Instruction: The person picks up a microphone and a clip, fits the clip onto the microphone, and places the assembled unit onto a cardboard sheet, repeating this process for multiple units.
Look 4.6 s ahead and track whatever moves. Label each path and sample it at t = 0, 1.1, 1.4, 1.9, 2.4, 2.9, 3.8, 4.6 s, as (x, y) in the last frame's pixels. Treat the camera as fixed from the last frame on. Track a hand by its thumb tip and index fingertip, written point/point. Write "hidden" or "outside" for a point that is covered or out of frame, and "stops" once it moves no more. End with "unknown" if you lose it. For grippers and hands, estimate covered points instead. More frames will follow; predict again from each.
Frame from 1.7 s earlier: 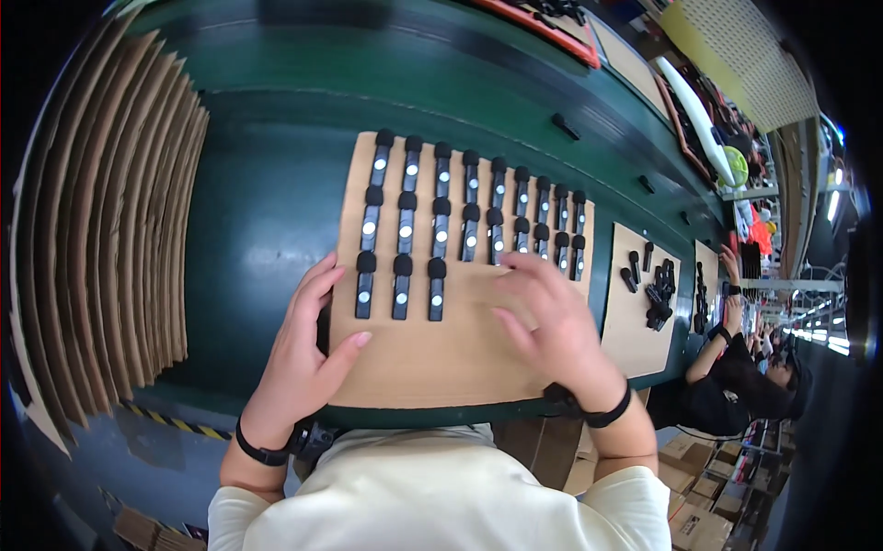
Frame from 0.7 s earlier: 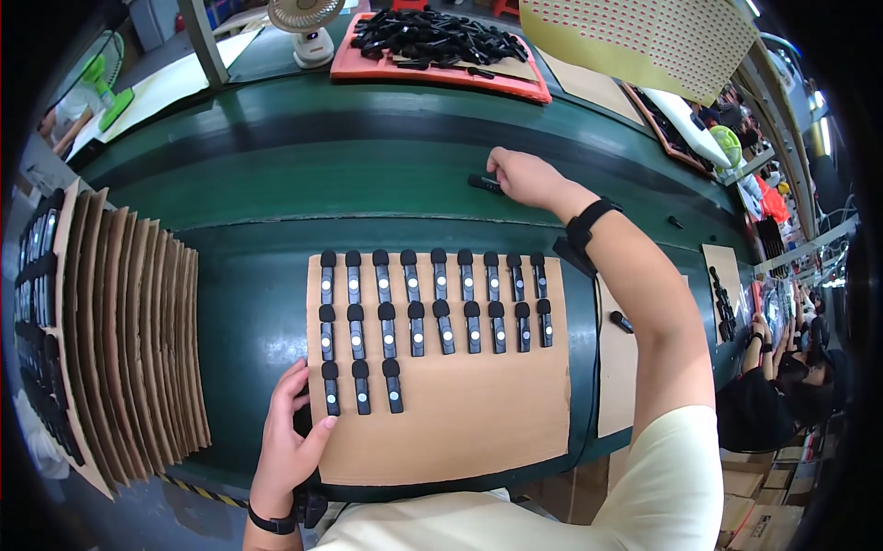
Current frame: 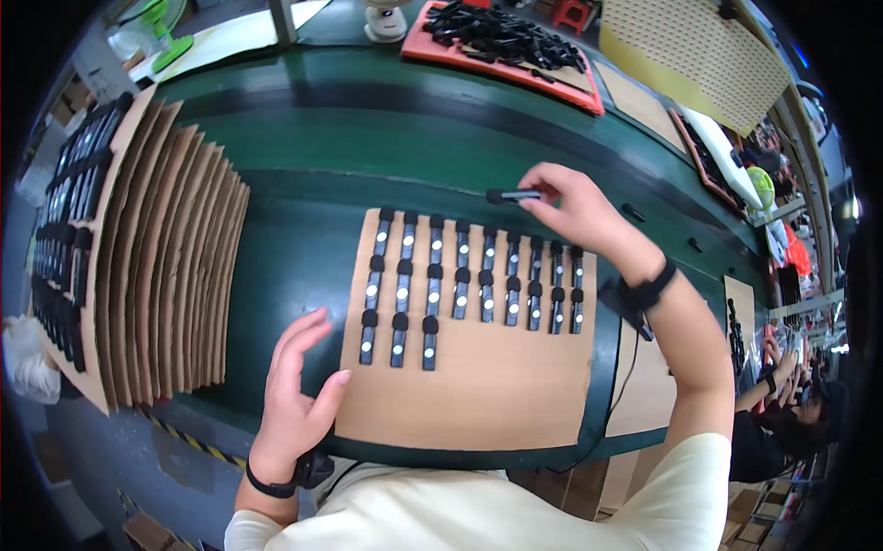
black microphone with foam tip: (513, 196) (480, 459) (481, 456) (463, 443) (452, 443) (446, 440) (458, 354) (460, 342)
left hand: (344, 375)/(327, 327) (467, 463)/(458, 445) (465, 461)/(459, 447) (452, 448)/(452, 424) (443, 448)/(442, 425) (450, 450)/(453, 423) (349, 364)/(345, 336) (316, 333)/(315, 302)
right hand: (530, 205)/(530, 193) (478, 461)/(492, 437) (477, 459)/(493, 437) (473, 446)/(489, 424) (466, 443)/(481, 421) (464, 441)/(474, 424) (472, 383)/(469, 370) (629, 245)/(633, 229)

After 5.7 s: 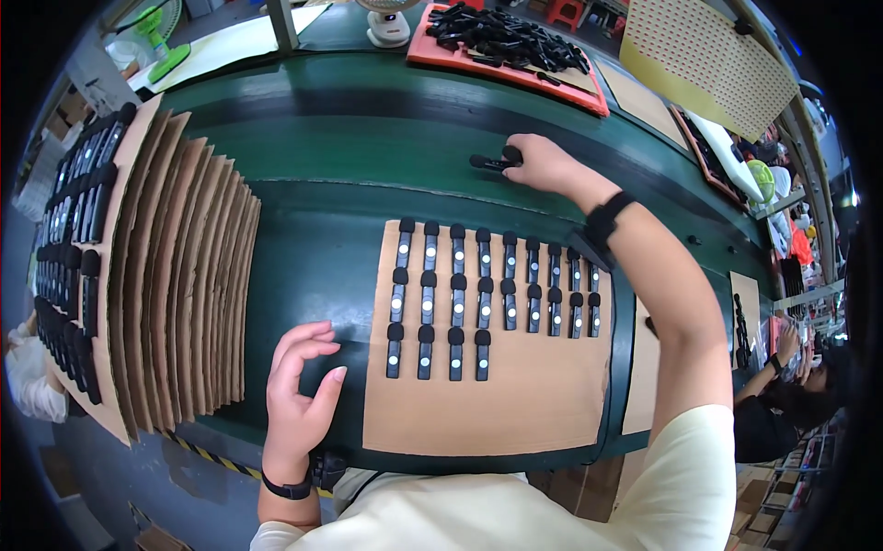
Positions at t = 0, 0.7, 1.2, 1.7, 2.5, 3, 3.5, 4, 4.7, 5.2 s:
black microphone with foam tip: (490, 164) (483, 432) (485, 453) (489, 449) (517, 361) (509, 353) stops
black microphone with foam tip: (513, 154) (548, 434) (550, 464) (553, 462) (536, 407) (521, 397) (487, 432) (486, 440) stops
left hand: (340, 371)/(334, 351) (456, 438)/(461, 410) (470, 456)/(468, 431) (474, 454)/(483, 433) (386, 382)/(379, 344) (384, 378)/(374, 333) (454, 450)/(474, 430) (455, 450)/(461, 426) (465, 449)/(471, 424) (474, 449)/(475, 426)
right hand: (507, 175)/(509, 162) (498, 432)/(497, 409) (493, 451)/(502, 429) (497, 447)/(505, 438) (527, 384)/(527, 368) (516, 383)/(518, 367) (465, 440)/(459, 407) (483, 443)/(487, 423) (488, 446)/(499, 423) (491, 443)/(498, 427)

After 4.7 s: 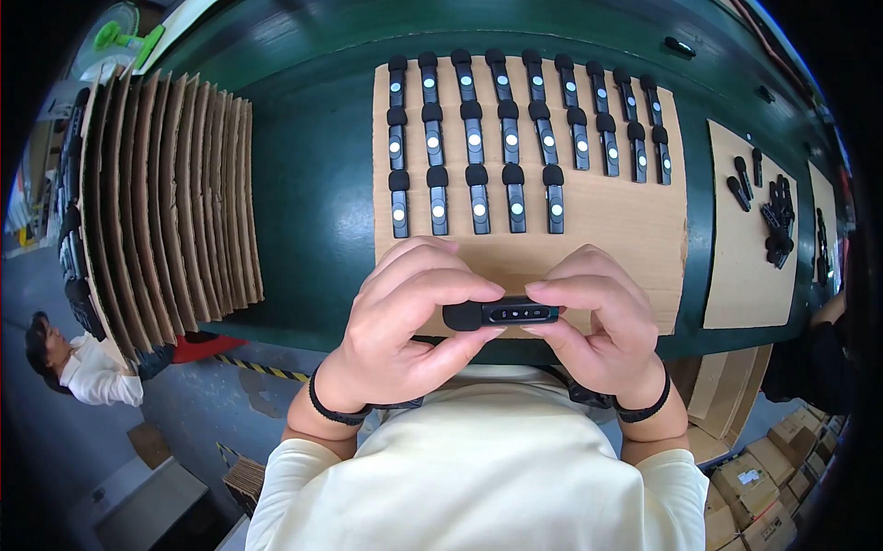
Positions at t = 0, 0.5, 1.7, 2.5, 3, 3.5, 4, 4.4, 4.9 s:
black microphone with foam tip: (501, 313) (496, 314) (585, 227) (585, 204) stops
black microphone with foam tip: (679, 47) (679, 47) (679, 47) (679, 47) outside (599, 198) (512, 320) stops
left hand: (490, 330)/(491, 290) (501, 329)/(498, 292) (370, 244)/(364, 229) (347, 228)/(343, 218) (330, 229)/(333, 220) (400, 270)/(396, 245) (494, 338)/(484, 293) (505, 339)/(497, 296) (508, 341)/(504, 299)
right hand: (522, 325)/(534, 289) (530, 321)/(531, 295) (596, 265)/(593, 249) (637, 50)/(628, 28) (588, 19)/(581, 8) (600, 250)/(606, 212) (541, 334)/(550, 295) (542, 327)/(554, 291) (539, 334)/(553, 299)

